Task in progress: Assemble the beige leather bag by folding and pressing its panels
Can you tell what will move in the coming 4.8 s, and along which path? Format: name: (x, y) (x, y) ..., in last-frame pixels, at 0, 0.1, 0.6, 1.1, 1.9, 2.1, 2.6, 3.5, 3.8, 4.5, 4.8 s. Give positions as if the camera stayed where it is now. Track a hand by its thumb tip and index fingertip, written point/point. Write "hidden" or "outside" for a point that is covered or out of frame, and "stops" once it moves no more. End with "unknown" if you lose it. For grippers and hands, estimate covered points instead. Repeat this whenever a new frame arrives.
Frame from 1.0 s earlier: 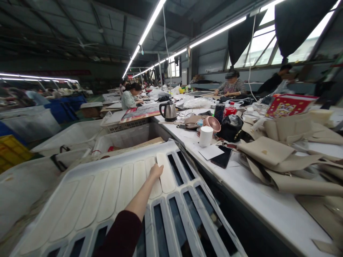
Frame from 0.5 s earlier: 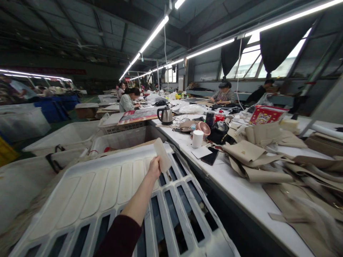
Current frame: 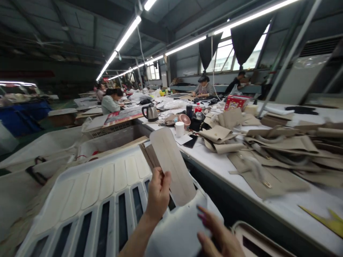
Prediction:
beige bag liner with white oblong base: (171, 164) (195, 182) outside (334, 243) outside outside outside outside outside outside outside
beige leather bag shell: (257, 244) (257, 244) (257, 244) (257, 244) outside outside outside outside outside outside outside
left hand: (168, 172)/(167, 173) (192, 195)/(191, 194) outside/(290, 222) (259, 225)/(259, 208) (247, 232)/(240, 220) (227, 221)/(239, 227) unknown

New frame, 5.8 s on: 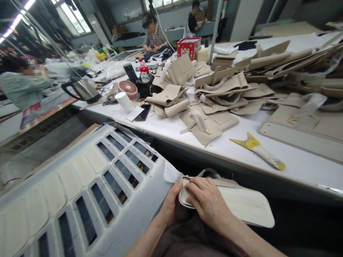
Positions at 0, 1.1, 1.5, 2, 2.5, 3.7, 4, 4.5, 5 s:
beige bag liner with white oblong base: (226, 201) (227, 203) (218, 199) (222, 195) (220, 200) (223, 203) (222, 201) (218, 200) (218, 199)
beige leather bag shell: (214, 203) (218, 186) (215, 181) (218, 181) (220, 182) (207, 185) (220, 212) stops
left hand: (182, 182)/(190, 180) (190, 181)/(188, 173) (191, 181)/(188, 171) (223, 204)/(250, 207) (276, 234)/(277, 215) (269, 202)/(273, 201) (267, 193)/(271, 199) (261, 192)/(273, 202) (261, 192)/(271, 200)
right hand: (190, 196)/(187, 194) (238, 193)/(231, 184) (251, 187)/(240, 191) (244, 183)/(231, 186) (250, 181)/(240, 185) (270, 207)/(256, 198) (272, 207)/(258, 197) (268, 205)/(261, 193) (273, 201)/(259, 200)

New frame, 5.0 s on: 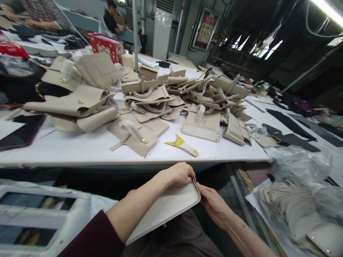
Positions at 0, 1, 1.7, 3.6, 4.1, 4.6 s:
beige leather bag shell: (166, 221) (162, 221) (162, 223) (171, 214) (177, 212) (163, 217)
left hand: (190, 180)/(196, 183) (151, 199)/(156, 185) (143, 206)/(141, 191) (177, 185)/(185, 179) (179, 190)/(187, 180) (184, 197)/(185, 186)
right hand: (196, 184)/(190, 188) (190, 186)/(184, 188) (168, 192)/(163, 188) unknown

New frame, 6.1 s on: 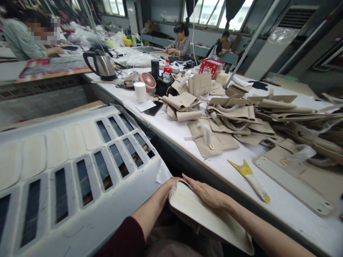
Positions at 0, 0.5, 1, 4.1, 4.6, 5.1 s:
beige bag liner with white oblong base: (209, 216) (209, 217) (211, 215) (202, 210) (212, 217) (211, 214)
beige leather bag shell: (203, 228) (203, 228) (207, 229) (208, 200) (218, 206) (216, 202)
right hand: (192, 181)/(183, 176) (183, 180)/(175, 177) (211, 199)/(200, 189) (232, 223)/(225, 224) outside/(248, 250) outside/(235, 240)

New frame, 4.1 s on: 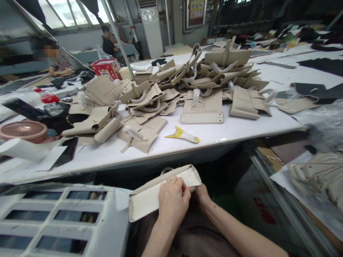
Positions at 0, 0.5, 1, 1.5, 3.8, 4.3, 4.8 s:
beige leather bag shell: (163, 182) (163, 183) (162, 181) (160, 179) hidden hidden (167, 203)
left hand: (184, 188)/(184, 194) (185, 190)/(185, 193) (177, 195)/(179, 199) (160, 203)/(163, 206) unknown
right hand: (191, 176)/(189, 181) (200, 205)/(190, 191) (190, 209)/(183, 194) (174, 216)/(164, 201) unknown

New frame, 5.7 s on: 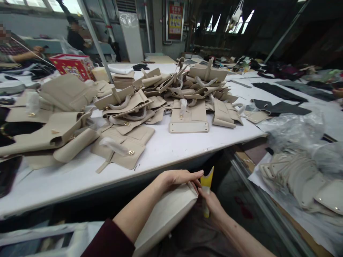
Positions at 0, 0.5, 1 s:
beige bag liner with white oblong base: (166, 216) (162, 218) (157, 217)
beige leather bag shell: (174, 225) (170, 227) (164, 229)
left hand: (203, 173)/(203, 191) (205, 176)/(202, 198) (196, 199)/(200, 196)

